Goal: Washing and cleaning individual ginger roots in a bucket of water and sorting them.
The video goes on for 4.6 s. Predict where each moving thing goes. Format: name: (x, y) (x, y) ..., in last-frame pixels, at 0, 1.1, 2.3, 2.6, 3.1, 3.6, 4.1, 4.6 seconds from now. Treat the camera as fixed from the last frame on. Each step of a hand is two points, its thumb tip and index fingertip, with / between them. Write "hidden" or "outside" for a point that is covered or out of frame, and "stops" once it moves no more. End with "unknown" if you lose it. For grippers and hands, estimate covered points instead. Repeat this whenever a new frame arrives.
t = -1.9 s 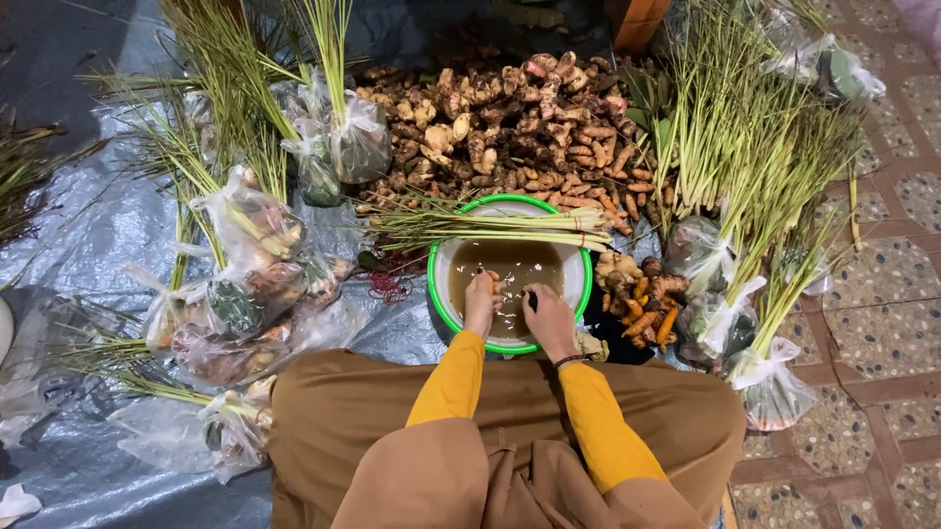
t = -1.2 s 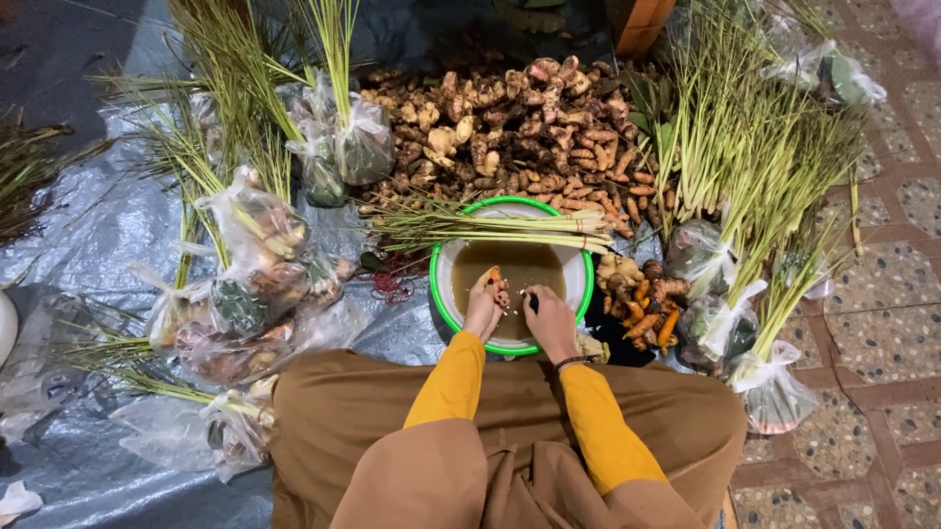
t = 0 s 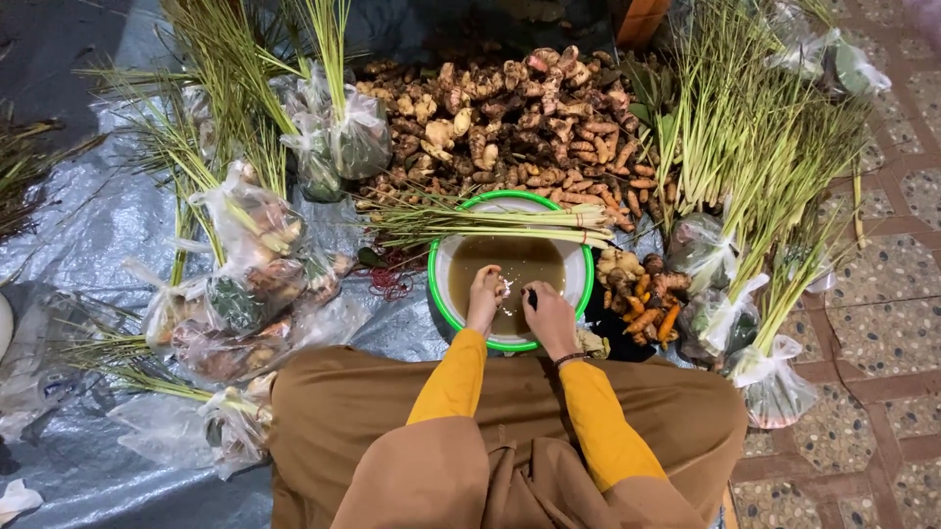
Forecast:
left hand: (493, 273)/(499, 267) (506, 285)/(504, 291) (496, 286)/(495, 287) (511, 292)/(509, 296) (502, 310)/(502, 290) (499, 279)/(504, 274) (507, 291)/(510, 270) (510, 290)/(510, 268)

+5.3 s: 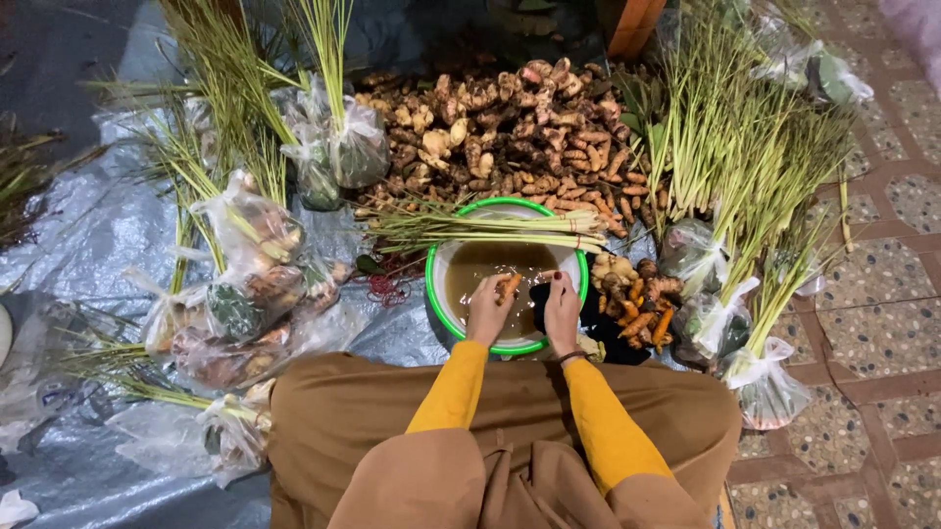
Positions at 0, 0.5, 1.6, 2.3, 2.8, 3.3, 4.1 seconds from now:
black scrubbing pad: (540, 300) (524, 290) (515, 305) (512, 298) (511, 293) (519, 307) (512, 297)
left hand: (513, 297)/(510, 278) (499, 298)/(513, 290) (501, 295)/(504, 298) (491, 288)/(493, 312) stops
right hand: (557, 274)/(545, 279) (515, 285)/(511, 267) (508, 297)/(513, 316) (505, 306)/(502, 283) (498, 293)/(511, 296) (509, 287)/(509, 310) (509, 299)/(511, 291)

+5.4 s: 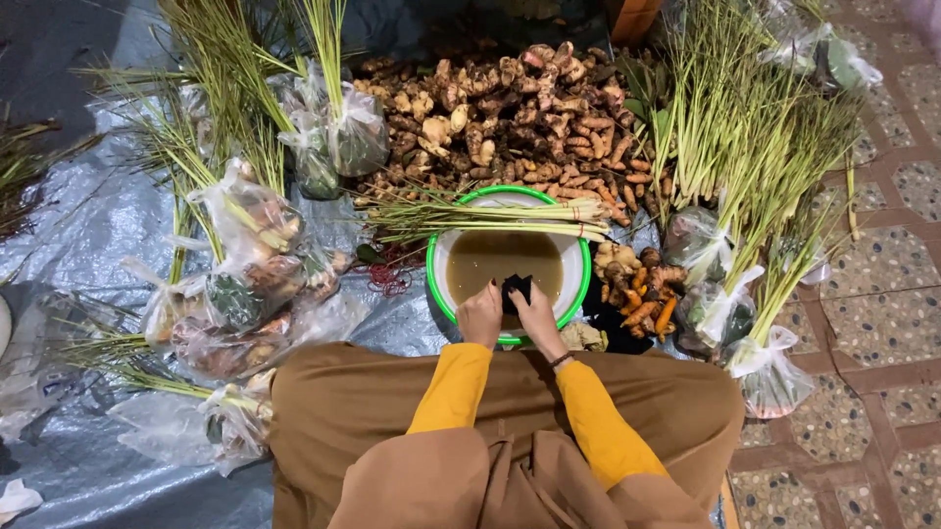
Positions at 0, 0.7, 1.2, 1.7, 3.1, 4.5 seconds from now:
left hand: (494, 284)/(494, 306) (495, 285)/(497, 301) (497, 287)/(496, 302) (494, 288)/(495, 300) (497, 286)/(498, 300) (508, 312)/(516, 274)
right hand: (512, 289)/(511, 283) (508, 288)/(507, 288) (514, 292)/(510, 291) (513, 292)/(512, 284) (515, 288)/(512, 295) (510, 300)/(509, 263)

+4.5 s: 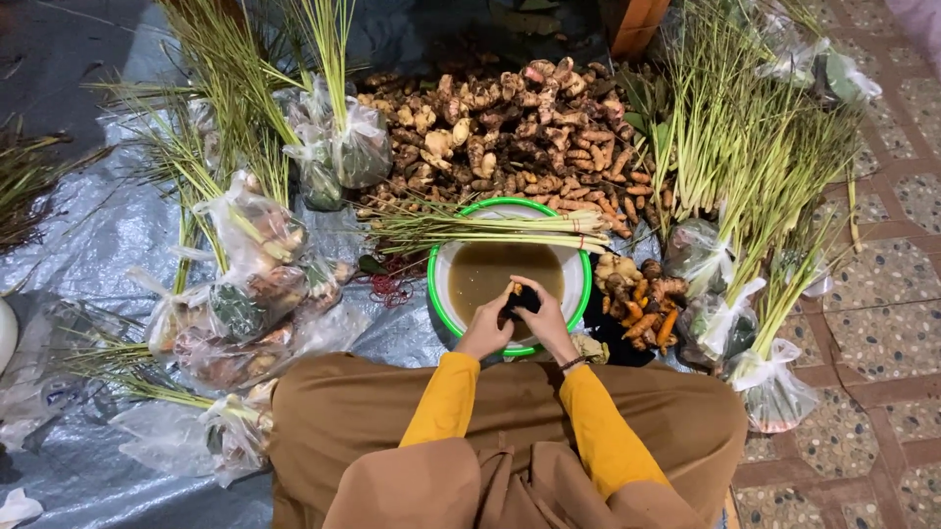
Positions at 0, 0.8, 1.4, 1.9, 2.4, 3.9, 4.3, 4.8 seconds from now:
left hand: (510, 321)/(518, 284) (519, 318)/(521, 295) (508, 306)/(516, 283) (503, 305)/(511, 288) (511, 309)/(517, 287) (509, 310)/(516, 299) stops
right hand: (512, 310)/(511, 273) (530, 289)/(527, 284) (527, 295)/(524, 263) (530, 283)/(509, 268) (516, 297)/(517, 277) (518, 291)/(516, 288) (528, 290)/(522, 296) (537, 289)/(527, 300)

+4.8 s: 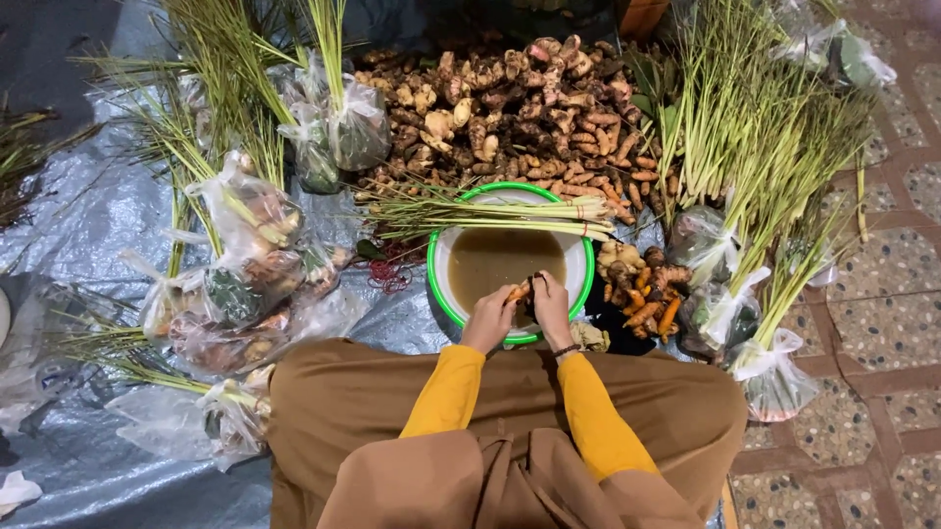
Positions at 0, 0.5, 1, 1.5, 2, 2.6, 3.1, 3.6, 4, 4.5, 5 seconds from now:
black scrubbing pad: (535, 284) (537, 283) (536, 286) (532, 288) (533, 299) (528, 300) (531, 284) (535, 283) (605, 279) (681, 299) (693, 300)
orange turmeric root: (516, 292) (519, 290) (520, 291) (518, 290) (520, 281) (499, 276) (515, 301) (515, 300) (581, 295) (652, 313) (642, 313)
left hand: (514, 302)/(519, 290) (515, 301)/(519, 293) (515, 300)/(520, 292) (515, 297)/(520, 292) (507, 288)/(511, 302) (494, 280)/(491, 263) (516, 297)/(522, 282) (517, 308)/(506, 260) (515, 297)/(512, 276) (518, 314)/(505, 296) (510, 290)/(492, 259)
right hand: (538, 276)/(528, 287) (539, 277)/(530, 284) (538, 276)/(526, 284) (534, 278)/(529, 280) (534, 270)/(525, 266) (513, 284)/(510, 269) (517, 278)/(517, 267) (513, 280)/(518, 269) (584, 278)/(590, 271) (667, 289)/(673, 291) (680, 292)/(686, 291)

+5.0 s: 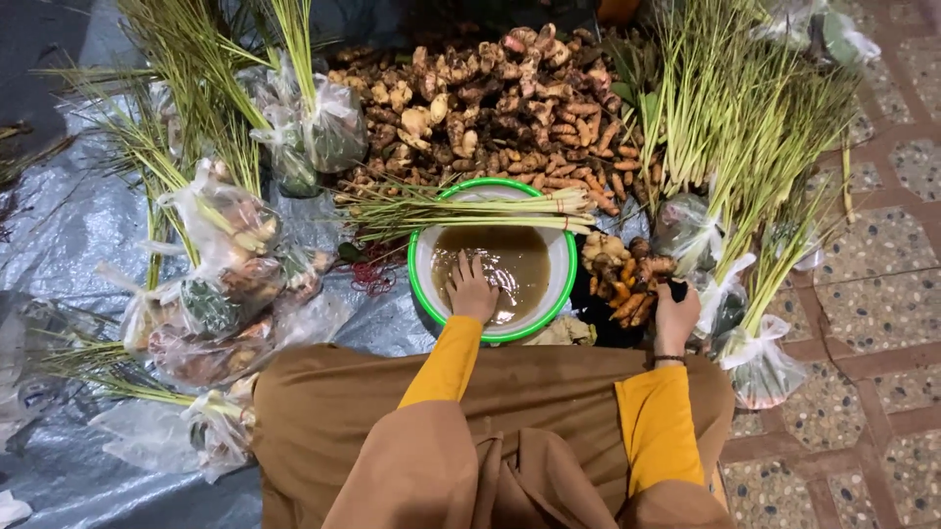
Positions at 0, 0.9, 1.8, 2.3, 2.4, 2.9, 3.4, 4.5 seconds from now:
orange turmeric root: hidden (516, 299) (501, 282) (512, 297) (514, 305) (515, 281) (511, 299) (474, 262)
left hand: (495, 288)/(475, 257) (514, 310)/(526, 292) (489, 276)/(502, 279) (513, 314)/(530, 307) (510, 314)/(525, 305) (505, 284)/(517, 274) (513, 316)/(515, 305) (472, 258)/(488, 270)

